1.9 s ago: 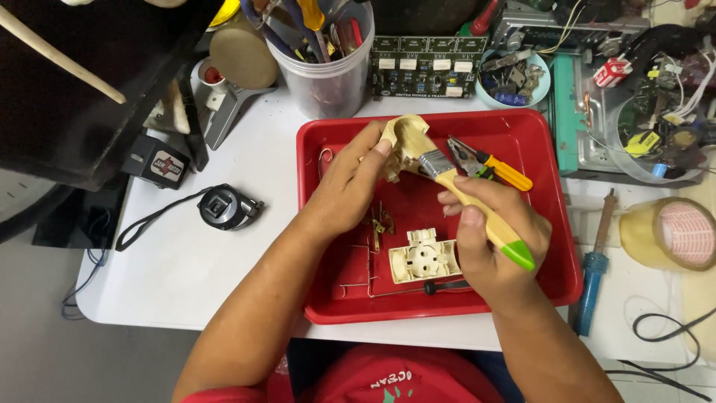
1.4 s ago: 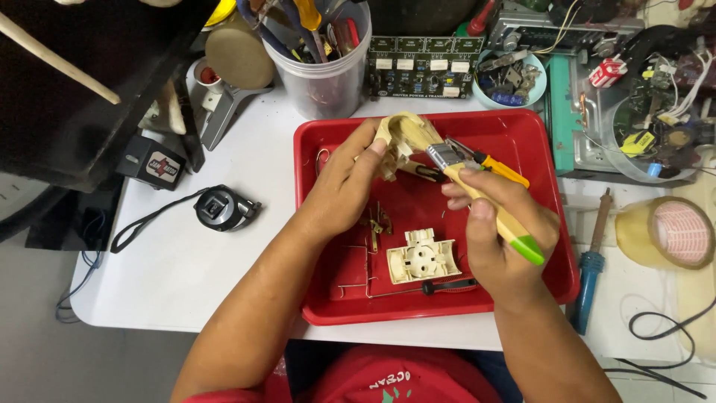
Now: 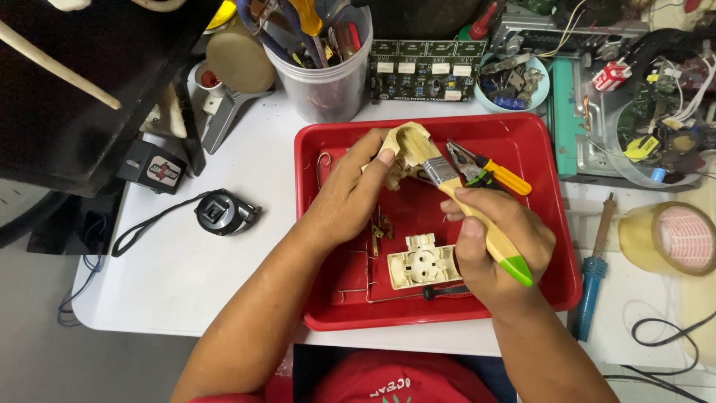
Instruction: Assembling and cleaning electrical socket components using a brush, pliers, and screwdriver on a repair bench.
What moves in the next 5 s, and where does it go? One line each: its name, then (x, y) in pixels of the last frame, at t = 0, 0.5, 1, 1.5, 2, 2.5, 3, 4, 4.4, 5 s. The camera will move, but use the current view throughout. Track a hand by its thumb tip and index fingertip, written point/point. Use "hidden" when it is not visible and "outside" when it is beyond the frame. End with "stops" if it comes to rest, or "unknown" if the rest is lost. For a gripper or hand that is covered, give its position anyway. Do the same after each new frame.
wooden paintbrush with green handle tip: (461, 198) (457, 194) (477, 188) (504, 178) (520, 154) (500, 154) (500, 173) (478, 175) (461, 181) (460, 176)
cream plastic socket housing with inner compartments: (403, 152) (398, 158) (393, 157) (378, 158) (374, 150) (373, 152) (376, 152) (368, 142) stops
left hand: (389, 149)/(414, 146) (382, 148)/(411, 158) (373, 149)/(409, 149) (355, 127)/(405, 146) (350, 118)/(401, 138) (359, 121)/(393, 137) (355, 128)/(400, 140) (346, 114)/(388, 125) (326, 99)/(390, 129) (321, 101)/(377, 119)
right hand: (472, 220)/(459, 196) (470, 222)/(453, 193) (498, 224)/(483, 186) (533, 217)/(514, 176) (504, 200)/(494, 158) (477, 185)/(473, 158) (485, 196)/(485, 176) (456, 211)/(456, 175) (449, 220)/(442, 180) (449, 213)/(446, 184)

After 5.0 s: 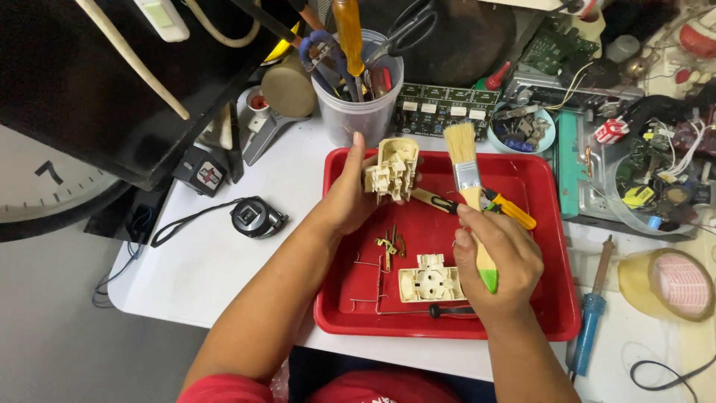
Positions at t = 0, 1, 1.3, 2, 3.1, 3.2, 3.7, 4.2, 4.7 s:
wooden paintbrush with green handle tip: (473, 201) (417, 208) (414, 211) (471, 211) (412, 213) (406, 217) (437, 205) (442, 212) (428, 210)
left hand: (358, 131)/(401, 150) (363, 139)/(416, 152) (359, 136)/(412, 152) (357, 141)/(406, 155) (357, 137)/(409, 154) (357, 137)/(410, 155) (370, 141)/(412, 157) (374, 141)/(416, 159) (377, 136)/(419, 152)
right hand: (462, 233)/(460, 208) (414, 240)/(413, 211) (413, 235)/(407, 213) (464, 253)/(468, 227) (407, 240)/(405, 217) (401, 243)/(398, 222) (445, 232)/(440, 200) (448, 242)/(442, 210) (422, 234)/(420, 207)

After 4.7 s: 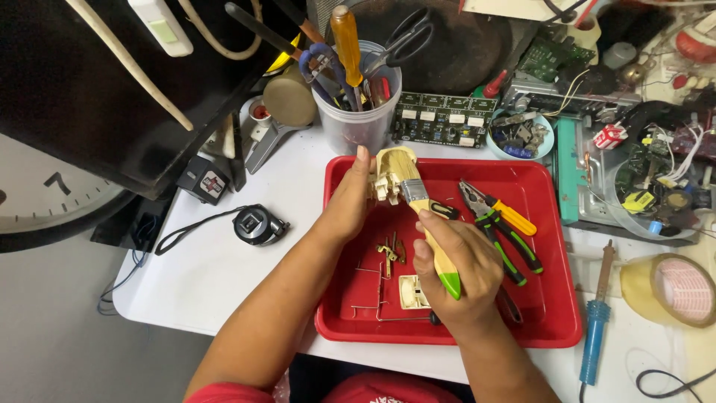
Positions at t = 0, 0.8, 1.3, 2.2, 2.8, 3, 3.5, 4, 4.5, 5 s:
wooden paintbrush with green handle tip: (425, 217) (423, 220) (429, 218) (426, 221) (438, 218) (474, 209) (482, 204) (453, 227) (428, 240) (435, 240)
cream plastic socket housing with inner compartments: (390, 175) (392, 176) (394, 178) (395, 178) (399, 180) (392, 177) (383, 172) (388, 169) (399, 177) (409, 187)
left hand: (375, 144)/(418, 159) (373, 148)/(415, 167) (372, 150)/(416, 168) (373, 153)/(410, 178) (376, 154)/(409, 183) (363, 147)/(413, 162) (345, 139)/(413, 162) (365, 146)/(409, 157) (395, 168)/(405, 161) (417, 188)/(420, 173)
right hand: (420, 241)/(418, 214) (426, 242)/(415, 217) (431, 239)/(423, 221) (437, 238)/(427, 219) (445, 236)/(434, 218) (472, 244)/(471, 222) (470, 240)/(482, 213) (454, 240)/(461, 226) (412, 221)/(413, 202) (412, 217)/(418, 207)

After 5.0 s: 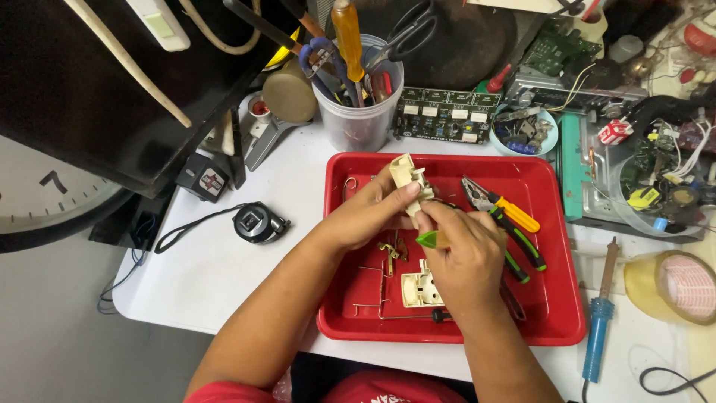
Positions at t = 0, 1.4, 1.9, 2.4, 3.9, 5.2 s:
wooden paintbrush with green handle tip: (437, 238) (460, 242) (522, 214) (511, 209) (485, 214) (530, 192)
cream plastic socket housing with inner compartments: (411, 184) (420, 179) (409, 183) (412, 185) (414, 195) (396, 153)
left hand: (419, 185)/(422, 170) (404, 170)/(425, 157) (387, 151)/(413, 184) (393, 155)/(411, 200) (401, 167)/(407, 211) (367, 144)/(408, 145)
right hand: (415, 214)/(421, 204) (455, 223)/(442, 209) (535, 217)/(527, 205) (526, 209)/(516, 203) (487, 205)/(476, 215) (545, 207)/(530, 192)

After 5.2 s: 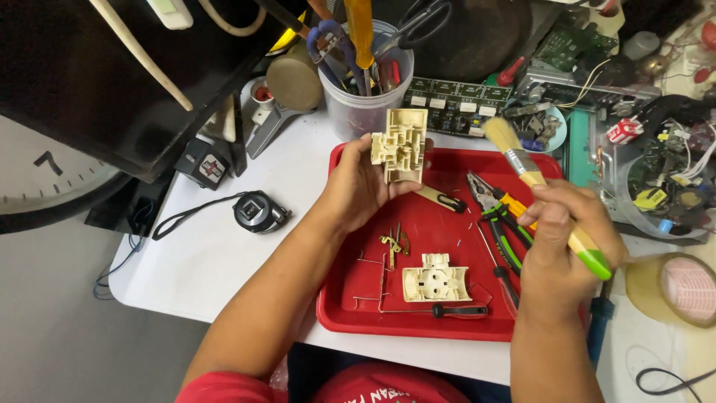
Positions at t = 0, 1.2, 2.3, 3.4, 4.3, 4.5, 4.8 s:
wooden paintbrush with green handle tip: (540, 190) (447, 219) (460, 216) (441, 224) (431, 230) (437, 230) (440, 231)
cream plastic socket housing with inner compartments: (402, 146) (391, 148) (394, 151) (399, 153) (398, 161) stops
left hand: (373, 136)/(414, 139) (381, 137)/(404, 123) (385, 140)/(407, 126) (387, 142)/(413, 133) (370, 132)/(420, 140) stops
right hand: (556, 206)/(539, 190) (452, 229)/(437, 217) (467, 221)/(456, 216) (440, 235)/(439, 225) (421, 242)/(426, 232) (425, 239)/(429, 227) (423, 244)/(432, 230)

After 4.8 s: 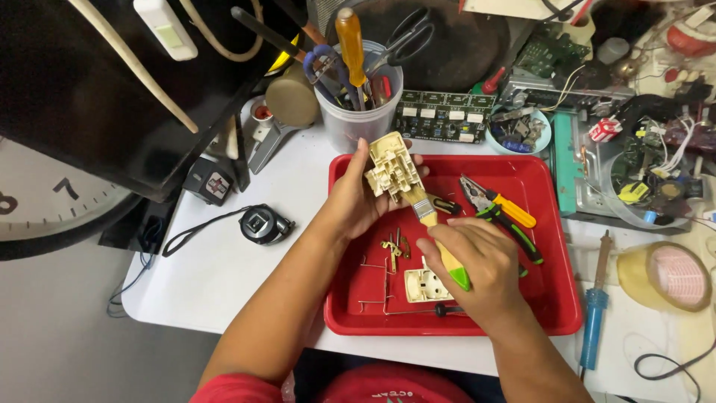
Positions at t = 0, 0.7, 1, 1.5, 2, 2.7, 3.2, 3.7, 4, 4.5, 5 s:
left hand: (363, 139)/(412, 142) (359, 134)/(407, 137) (361, 136)/(410, 138) (367, 140)/(412, 148) (380, 156)/(413, 147) (380, 168)/(413, 145) (384, 175)/(415, 149) (381, 166)/(412, 146) (380, 165)/(411, 146) (379, 165)/(413, 146) (384, 169)/(412, 146)
right hand: (420, 244)/(427, 231) (425, 243)/(424, 221) (432, 245)/(421, 225) (437, 241)/(432, 227) (437, 246)/(434, 231) (431, 251)/(430, 234) (431, 251)/(431, 234) (433, 254)/(431, 236) (435, 250)/(434, 233) (440, 249)/(436, 233) (452, 258)/(447, 246)

